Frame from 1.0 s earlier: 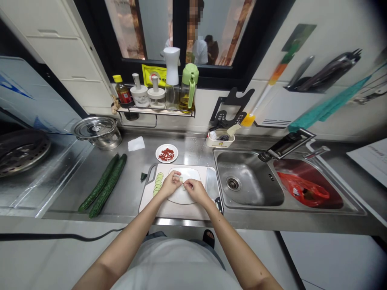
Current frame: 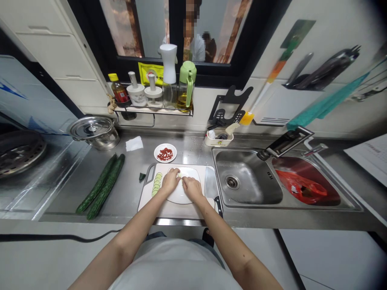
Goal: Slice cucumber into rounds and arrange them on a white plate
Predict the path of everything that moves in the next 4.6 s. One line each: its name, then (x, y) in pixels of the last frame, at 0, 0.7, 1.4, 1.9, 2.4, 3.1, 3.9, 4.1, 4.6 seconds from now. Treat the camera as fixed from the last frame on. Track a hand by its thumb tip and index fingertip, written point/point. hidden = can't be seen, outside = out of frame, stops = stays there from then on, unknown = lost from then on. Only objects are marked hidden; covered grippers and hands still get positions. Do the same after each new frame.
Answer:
left hand: (180, 177)/(180, 173) (180, 173)/(181, 172) (180, 172)/(181, 169) (180, 172)/(181, 170) (180, 172)/(181, 170) (168, 177)/(168, 174) (154, 194)/(150, 193) (154, 194)/(151, 195) (157, 192)/(155, 193)
right hand: (184, 181)/(184, 181) (183, 180)/(184, 179) (183, 177)/(184, 177) (184, 178)/(184, 177) (184, 178)/(184, 176) (186, 181)/(185, 179) (185, 195)/(183, 195) stops

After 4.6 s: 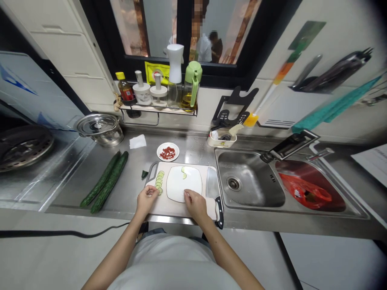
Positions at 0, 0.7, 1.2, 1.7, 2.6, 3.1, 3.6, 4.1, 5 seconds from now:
thin cucumber slice: (158, 190) (174, 188) (180, 181) (183, 174) stops
left hand: (159, 190)/(156, 191) (170, 185)/(171, 186) (177, 178)/(179, 175) unknown
right hand: (186, 193)/(183, 192) (178, 186)/(177, 188) (185, 179)/(183, 181) (188, 172)/(188, 174) (189, 170)/(187, 171) (189, 169)/(188, 171) (188, 170)/(187, 170) (193, 167)/(191, 166) (189, 173)/(188, 173)

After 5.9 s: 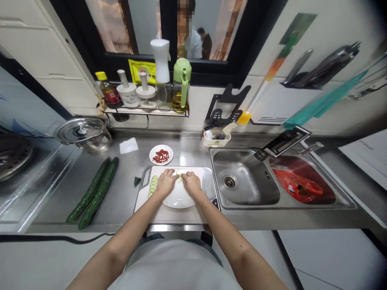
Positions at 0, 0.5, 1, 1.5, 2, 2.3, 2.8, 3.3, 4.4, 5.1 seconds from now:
thin cucumber slice: hidden hidden hidden (151, 195) (151, 195) (151, 196) (162, 189) (171, 188) (178, 177) (183, 180)
left hand: (174, 179)/(180, 176) (173, 179)/(179, 175) (170, 182)/(173, 176) (145, 193)/(146, 188) (151, 196)/(147, 197) (150, 196)/(149, 197) (160, 188)/(157, 188) (172, 189)/(169, 186) (178, 180)/(174, 170) (183, 180)/(181, 171)
right hand: (183, 177)/(182, 178) (181, 181)/(180, 181) (182, 182)/(180, 183) (187, 190)/(184, 191) (187, 193)/(184, 192) (187, 193)/(184, 193) (186, 189)/(182, 188) (174, 187)/(172, 188) (182, 182)/(181, 184) (187, 181)/(186, 183)

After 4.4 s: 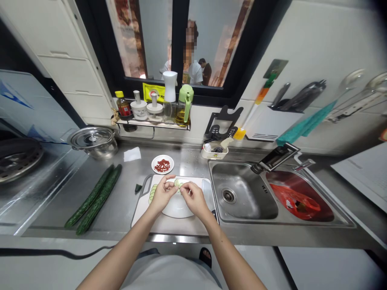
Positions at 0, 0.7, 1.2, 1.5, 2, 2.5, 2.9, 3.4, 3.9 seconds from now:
thin cucumber slice: (178, 184) (183, 187) (189, 198) stops
left hand: (179, 186)/(175, 176) (183, 187)/(181, 178) (187, 195)/(187, 188) (187, 197)/(189, 190) stops
right hand: (182, 188)/(181, 190) (186, 188)/(185, 191) (193, 197)/(191, 198) (195, 199)/(193, 199) (193, 201)/(192, 202) (193, 203)/(192, 203) (193, 202)/(192, 202) (192, 203)/(191, 200) (192, 202)/(192, 199)

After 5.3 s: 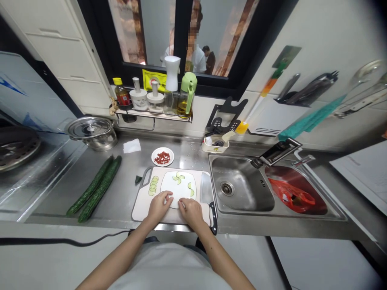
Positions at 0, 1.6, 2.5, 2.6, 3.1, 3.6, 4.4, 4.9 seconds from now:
thin cucumber slice: (151, 193) hidden (171, 185) (171, 184) (171, 185) (170, 182) (180, 182) (187, 187)
right hand: (180, 202)/(181, 204) (181, 198)/(179, 199) (174, 180)/(173, 183) (175, 179)/(174, 182) (175, 180)/(174, 183) (175, 181)/(174, 184) (186, 181)/(185, 184) (192, 184)/(190, 186)

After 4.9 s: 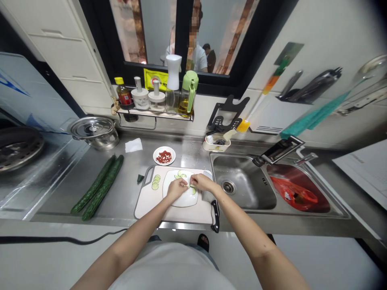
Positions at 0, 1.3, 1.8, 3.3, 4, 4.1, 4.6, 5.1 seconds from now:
right hand: (194, 183)/(192, 185) (197, 187)/(197, 187) (196, 189)/(195, 190) (196, 188)/(196, 189) (199, 185)/(200, 187) stops

